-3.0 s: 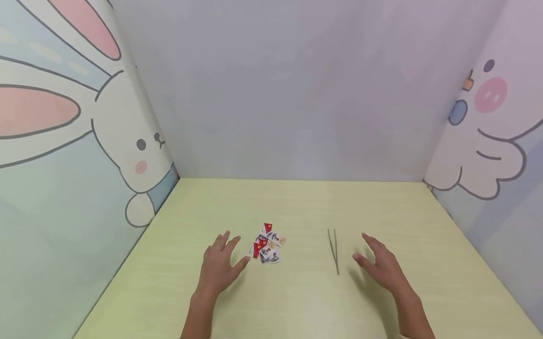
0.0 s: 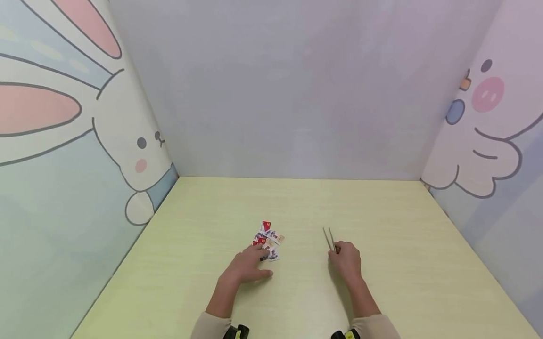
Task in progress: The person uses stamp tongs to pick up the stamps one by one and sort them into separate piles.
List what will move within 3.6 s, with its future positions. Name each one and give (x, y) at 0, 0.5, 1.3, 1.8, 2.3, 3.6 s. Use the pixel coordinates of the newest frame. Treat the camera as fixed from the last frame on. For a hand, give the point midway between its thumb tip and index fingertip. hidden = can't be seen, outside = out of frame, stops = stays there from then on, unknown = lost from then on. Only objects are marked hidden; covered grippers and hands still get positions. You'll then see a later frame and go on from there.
metal stamp tongs: (332, 246) (331, 244) (325, 240) (319, 241) (311, 246) (292, 249)
right hand: (334, 252) (337, 252) (332, 248) (324, 247) (314, 252) (294, 254)

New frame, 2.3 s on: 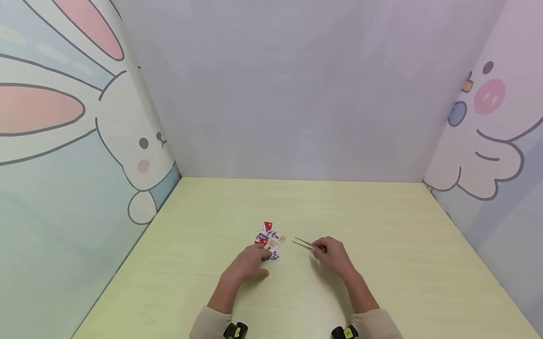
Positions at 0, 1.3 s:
metal stamp tongs: (311, 247) (293, 249)
right hand: (315, 253) (295, 255)

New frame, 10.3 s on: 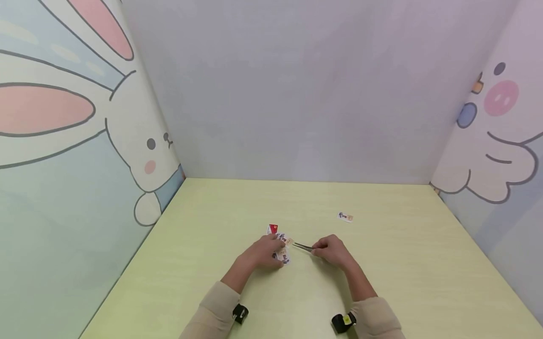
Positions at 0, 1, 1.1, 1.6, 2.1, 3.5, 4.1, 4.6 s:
metal stamp tongs: (310, 249) (308, 247) (309, 247) (313, 247) (318, 249) (345, 245) (356, 242) (363, 240)
white and tan illustrated stamp: (285, 240) (289, 238) (289, 237) (292, 236) (298, 237) (327, 230) (337, 227) (344, 224)
left hand: (284, 259) (283, 254) (284, 254) (283, 255) (280, 260) (270, 279) stops
right hand: (314, 254) (313, 253) (314, 254) (318, 254) (324, 256) (354, 253) (364, 249) (372, 247)

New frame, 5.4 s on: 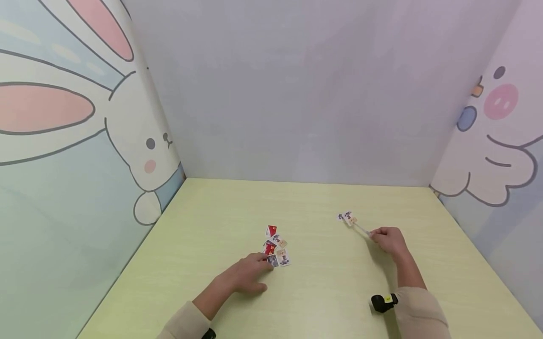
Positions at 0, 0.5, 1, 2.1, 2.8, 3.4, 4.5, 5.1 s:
metal stamp tongs: (367, 233) (365, 232) (367, 234) (357, 236) (341, 242) (326, 244) (304, 256) (295, 258)
right hand: (376, 239) (375, 239) (378, 243) (364, 242) (348, 247) (332, 249) (309, 260) (300, 262)

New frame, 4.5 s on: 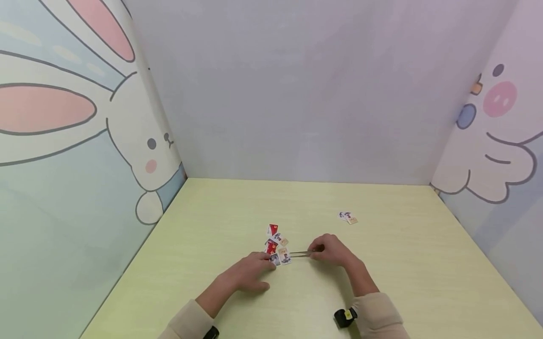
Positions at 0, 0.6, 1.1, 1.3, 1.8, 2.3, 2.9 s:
metal stamp tongs: (305, 254) (296, 257) (293, 258) (294, 257) (299, 256) (307, 249) (316, 242)
dark blue-grey stamp: (275, 259) (275, 259) (275, 259) (274, 258) (278, 256) (286, 247) (297, 237)
left hand: (271, 282) (272, 281) (271, 282) (271, 282) (271, 282) (275, 274) (278, 269)
right hand: (311, 258) (301, 260) (298, 261) (299, 261) (303, 261) (312, 254) (321, 246)

